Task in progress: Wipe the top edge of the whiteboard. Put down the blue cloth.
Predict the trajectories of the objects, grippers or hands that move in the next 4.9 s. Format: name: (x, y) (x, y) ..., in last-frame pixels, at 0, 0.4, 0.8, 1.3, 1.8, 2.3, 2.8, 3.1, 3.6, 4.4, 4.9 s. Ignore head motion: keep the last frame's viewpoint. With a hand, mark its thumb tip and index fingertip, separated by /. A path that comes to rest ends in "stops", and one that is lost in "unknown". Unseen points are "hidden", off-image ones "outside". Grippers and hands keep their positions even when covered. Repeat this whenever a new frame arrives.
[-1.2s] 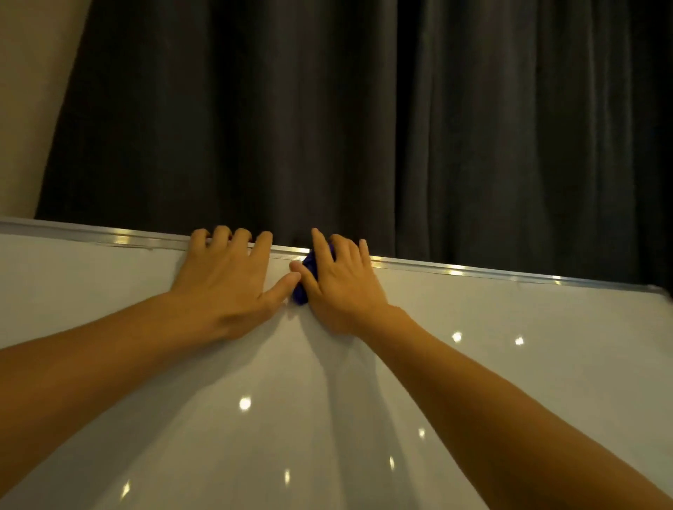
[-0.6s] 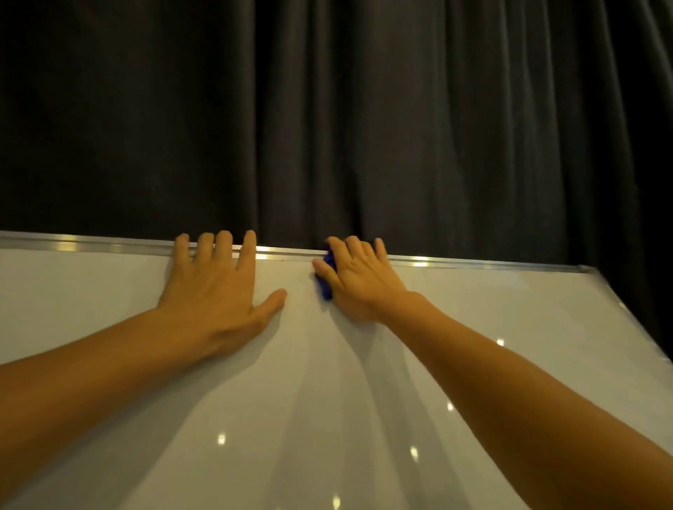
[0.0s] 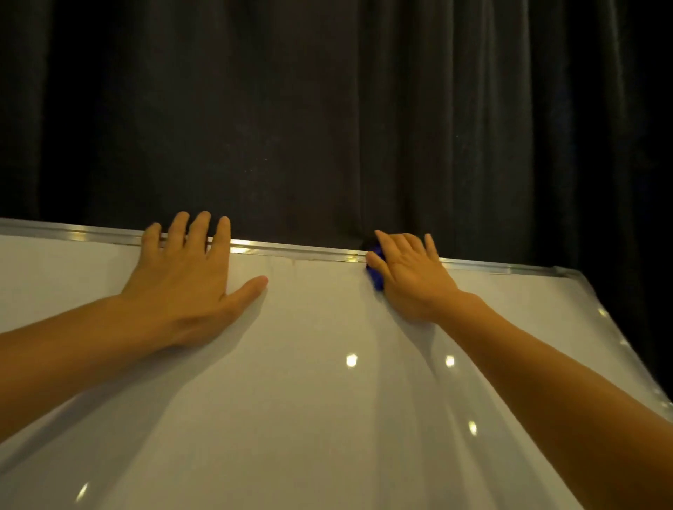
blue cloth: (376, 270) (372, 270) (379, 273) (456, 280) (517, 282) (546, 270) (530, 263) (548, 264) (562, 307) (627, 499) outside
left hand: (263, 277)/(223, 216) (342, 280)/(305, 217) (389, 291)/(345, 226) (480, 291)/(419, 237) (517, 286)/(461, 234) (527, 298)/(477, 241) (522, 302)/(473, 248) (531, 304)/(479, 250) (544, 302)/(484, 250) (642, 468)/(653, 448) outside
right hand: (371, 263)/(375, 232) (371, 279)/(359, 245) (371, 257)/(380, 257) (455, 275)/(437, 251) (517, 277)/(504, 261) (523, 307)/(509, 258) (533, 279)/(522, 251) (554, 255)/(536, 270) (596, 304)/(591, 330) (609, 417)/(561, 326) outside

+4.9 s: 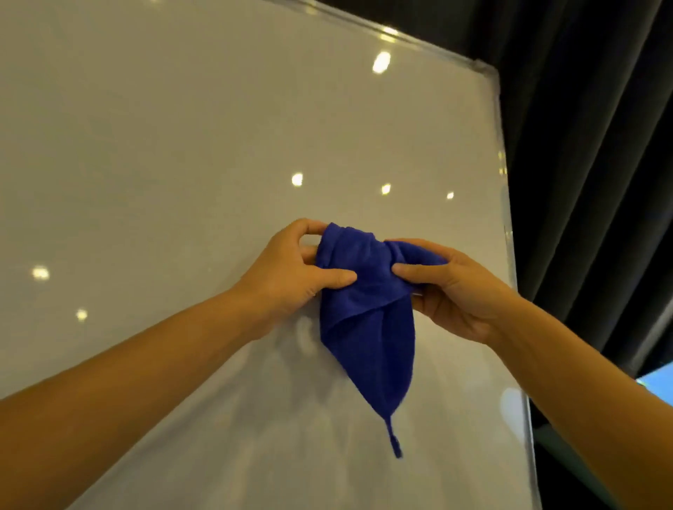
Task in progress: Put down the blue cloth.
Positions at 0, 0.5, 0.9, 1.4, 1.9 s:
blue cloth: (368, 305) (555, 496) outside outside outside
left hand: (356, 280)/(342, 233) (539, 439)/(534, 442) outside outside outside
right hand: (395, 271)/(382, 249) (575, 465)/(550, 441) outside outside outside

